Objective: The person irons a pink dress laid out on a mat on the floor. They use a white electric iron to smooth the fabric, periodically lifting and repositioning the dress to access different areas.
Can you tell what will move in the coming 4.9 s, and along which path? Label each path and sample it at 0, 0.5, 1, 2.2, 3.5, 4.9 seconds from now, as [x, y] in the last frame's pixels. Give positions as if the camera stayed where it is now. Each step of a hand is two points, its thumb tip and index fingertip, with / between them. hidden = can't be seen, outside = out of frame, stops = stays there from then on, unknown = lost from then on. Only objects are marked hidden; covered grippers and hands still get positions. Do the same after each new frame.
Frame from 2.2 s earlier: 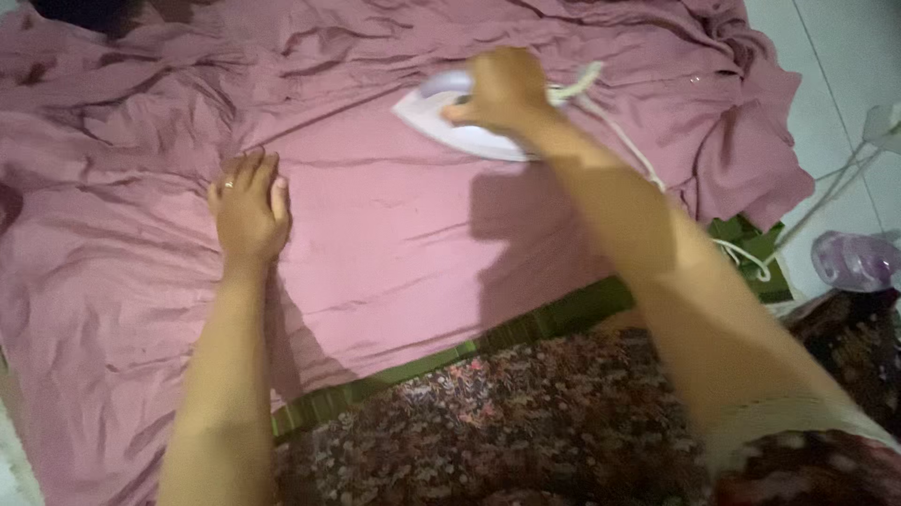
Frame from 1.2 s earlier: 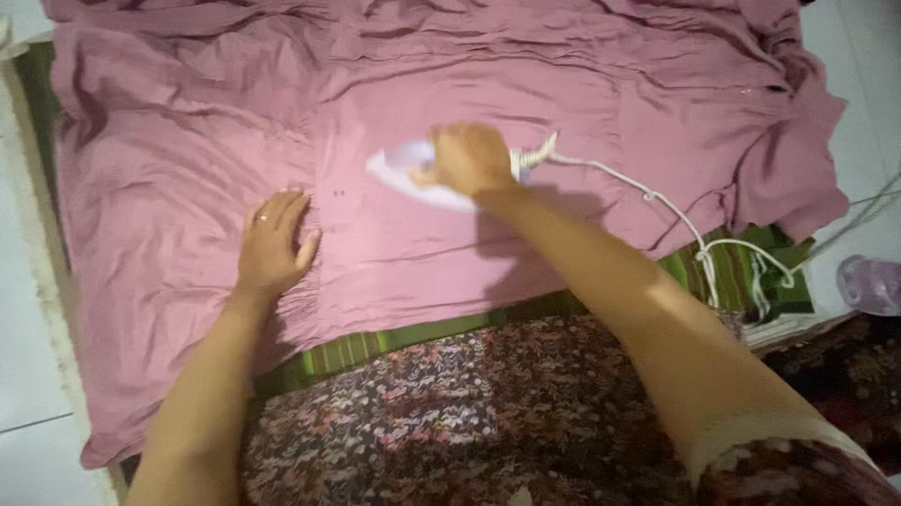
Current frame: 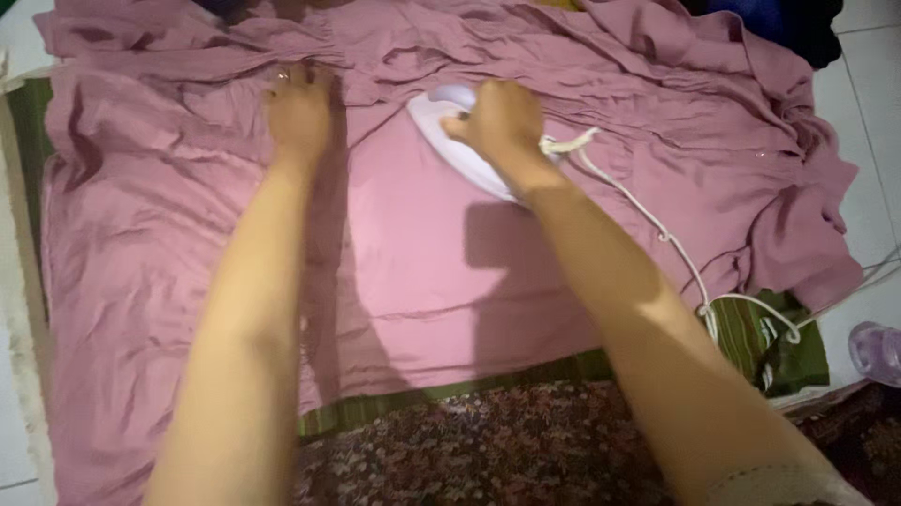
white and lilac electric iron: [476, 141] [438, 116] [400, 118] [391, 224] [418, 215] [453, 342]
left hand: [332, 88]/[322, 72] [321, 83]/[322, 79] [300, 96]/[297, 68] [244, 291]/[228, 250] [242, 294]/[227, 258] [283, 409]/[288, 401]
right hand: [449, 124]/[481, 115] [409, 100]/[439, 93] [369, 102]/[397, 87] [368, 222]/[399, 200] [398, 204]/[422, 183] [430, 366]/[428, 339]

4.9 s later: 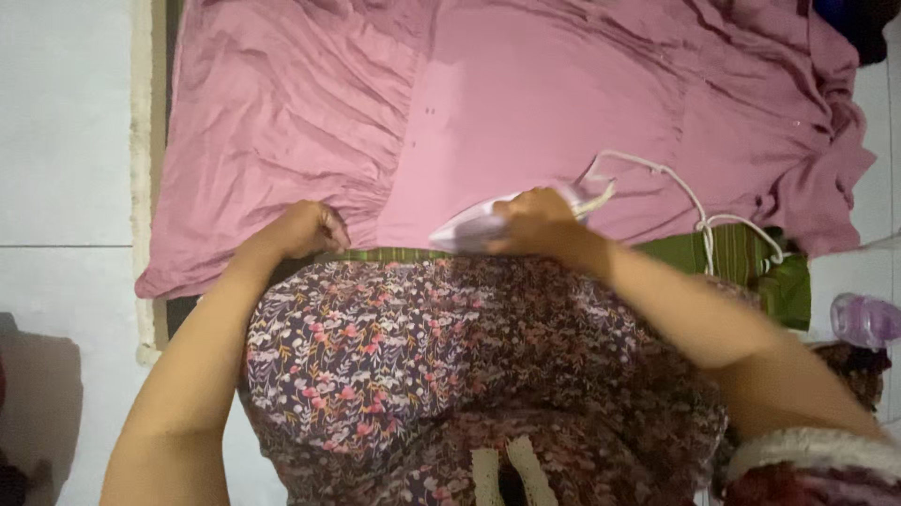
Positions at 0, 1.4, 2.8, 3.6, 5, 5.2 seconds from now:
white and lilac electric iron: [504, 225] [471, 221] [413, 132] [350, 120] [345, 80] [345, 80]
pink dress: [486, 126] [479, 128] [473, 133] [487, 125] [474, 89] [474, 89]
white iron power cord: [704, 222] [704, 222] [704, 222] [704, 222] [622, 166] [656, 124]
left hand: [339, 253]/[345, 248] [358, 208]/[361, 195] [185, 118]/[142, 98] [140, 74]/[132, 79] [680, 197]/[660, 201] [708, 171]/[710, 161]
right hand: [480, 238]/[481, 220] [455, 214]/[470, 199] [371, 96]/[378, 77] [305, 91]/[320, 62] [740, 186]/[737, 202] [822, 161]/[816, 169]

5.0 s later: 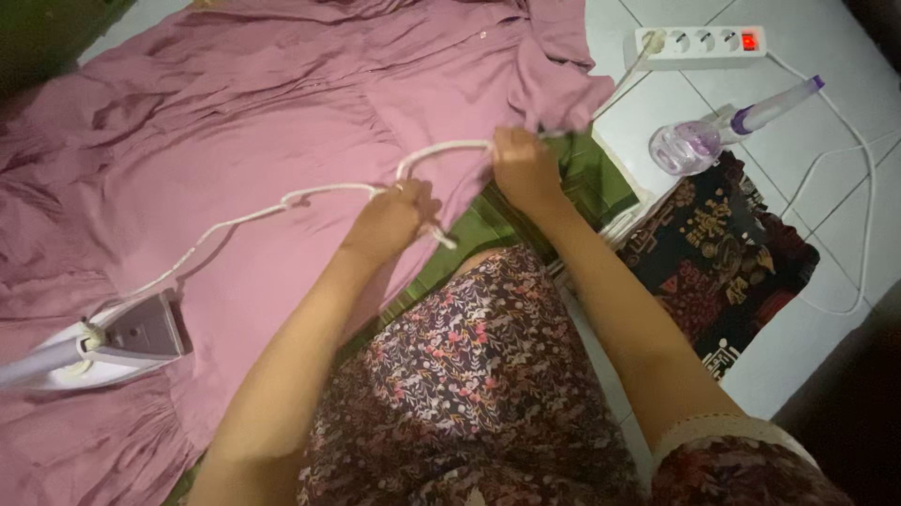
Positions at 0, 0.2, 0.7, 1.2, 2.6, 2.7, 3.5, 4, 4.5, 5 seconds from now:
white and lilac electric iron: [96, 351] [96, 351] [96, 351] [124, 340] [36, 404] outside [48, 412] [58, 428] [66, 421] [210, 360]
pink dress: [268, 197] [268, 197] [268, 197] [268, 197] [107, 333] [99, 325] [64, 351] [58, 354] [71, 351] [104, 347]
white iron power cord: [398, 186] [372, 147] [314, 254] [336, 220] stops
white power strip: [698, 45] [693, 43] [578, 81] hidden hidden hidden hidden hidden hidden hidden
left hand: [437, 206]/[428, 219] [409, 198]/[405, 185] [304, 318]/[303, 301] [59, 495]/[42, 499] outside outside outside outside outside outside
right hand: [487, 133]/[501, 145] [504, 82]/[509, 89] [372, 205]/[374, 187] [27, 377]/[25, 362] outside outside outside outside outside [108, 446]/[123, 396]

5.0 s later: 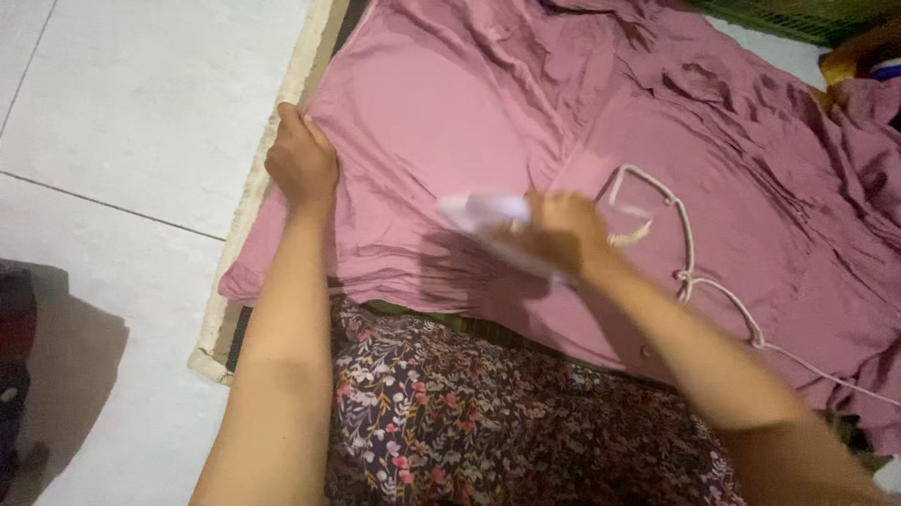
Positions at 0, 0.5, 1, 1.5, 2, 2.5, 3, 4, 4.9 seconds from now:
white and lilac electric iron: [514, 232] [493, 245] [489, 227] [462, 236] [480, 238] [484, 254] [442, 260] [386, 262] [403, 299]
pink dress: [591, 190] [644, 228] [661, 230] [632, 247] [642, 261] [642, 261] [642, 261] [587, 237] [540, 219]
left hand: [308, 116]/[294, 113] [301, 172]/[287, 186] [275, 261]/[253, 286] [228, 306]/[224, 310] [241, 290]/[226, 287] [378, 337]/[376, 325] [328, 340]/[322, 319] [259, 314]/[254, 323] [237, 320]/[233, 327]
right hand: [495, 227]/[528, 212] [465, 230]/[500, 211] [463, 222]/[496, 198] [437, 234]/[466, 208] [454, 230]/[493, 215] [460, 258]/[495, 230] [413, 262]/[449, 239] [355, 264]/[386, 235] [387, 316]/[393, 270]

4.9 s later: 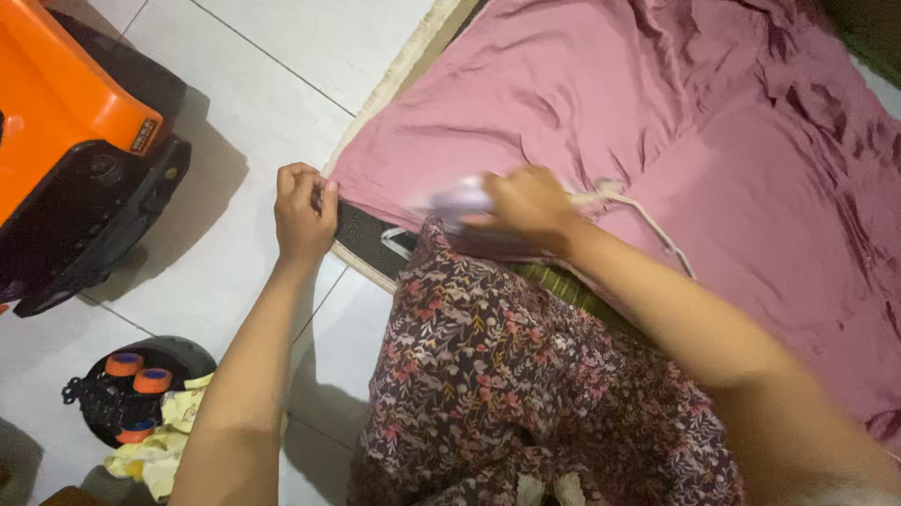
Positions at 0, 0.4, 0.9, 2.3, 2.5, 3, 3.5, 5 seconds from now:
white and lilac electric iron: [486, 211] [420, 181] [422, 179] [524, 134] [537, 70] [553, 95] [494, 93] [467, 44]
pink dress: [662, 169] [655, 178] [661, 180] [687, 162] [689, 155] [683, 161] [677, 143] [641, 92]
left hand: [332, 183]/[327, 188] [320, 183]/[319, 186] [320, 179]/[320, 182] [397, 46]/[388, 53] [393, 42]/[387, 53] [393, 49]/[387, 58] [387, 53]/[378, 63] [329, 101]/[323, 131]
right hand: [467, 221]/[485, 182] [405, 188]/[431, 168] [403, 183]/[436, 159] [505, 126]/[552, 116] [519, 48]/[563, 45] [540, 61]/[567, 49] [481, 73]/[516, 70] [442, 52]/[458, 22]

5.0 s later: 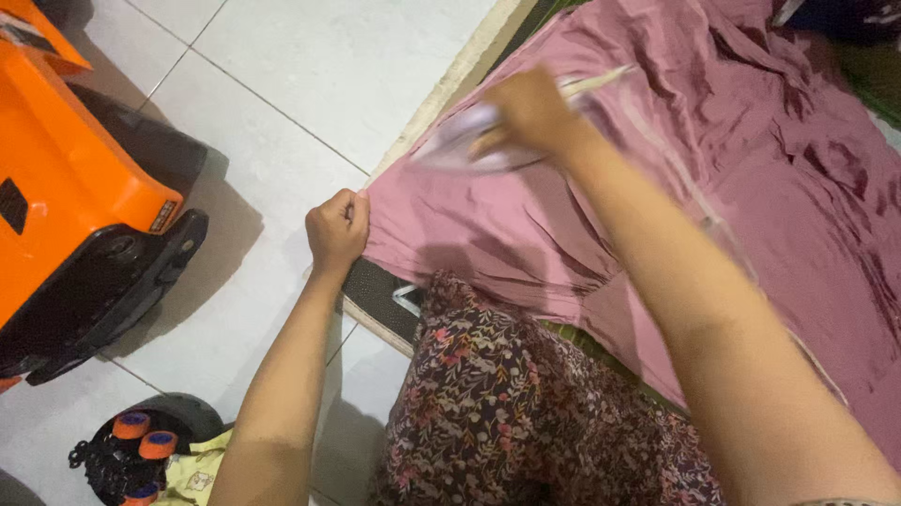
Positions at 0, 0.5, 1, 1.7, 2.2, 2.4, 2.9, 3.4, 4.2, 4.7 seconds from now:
white and lilac electric iron: [493, 134] [518, 125] [529, 232] [496, 165] [493, 176] [499, 237] [557, 216] [728, 264] [849, 267] [829, 282]
pink dress: [676, 197] [677, 207] [686, 213] [701, 223] [701, 229] [706, 221] [754, 261] [785, 271] [775, 275] [789, 271]
left hand: [362, 190]/[355, 217] [367, 191]/[360, 216] [367, 190]/[361, 212] [362, 241]/[359, 243] [353, 238]/[354, 242] [353, 236]/[354, 241] [396, 206]/[388, 203] [533, 153]/[537, 126] [631, 44]/[606, 33] [570, 108]/[550, 78]
right hand: [469, 142]/[484, 114] [501, 144]/[515, 93] [504, 249]/[540, 220] [474, 179]/[491, 153] [474, 188]/[498, 165] [473, 255]/[502, 230] [534, 211]/[571, 195] [719, 256]/[761, 255] [850, 245]/[894, 258] [826, 260]/[871, 277]

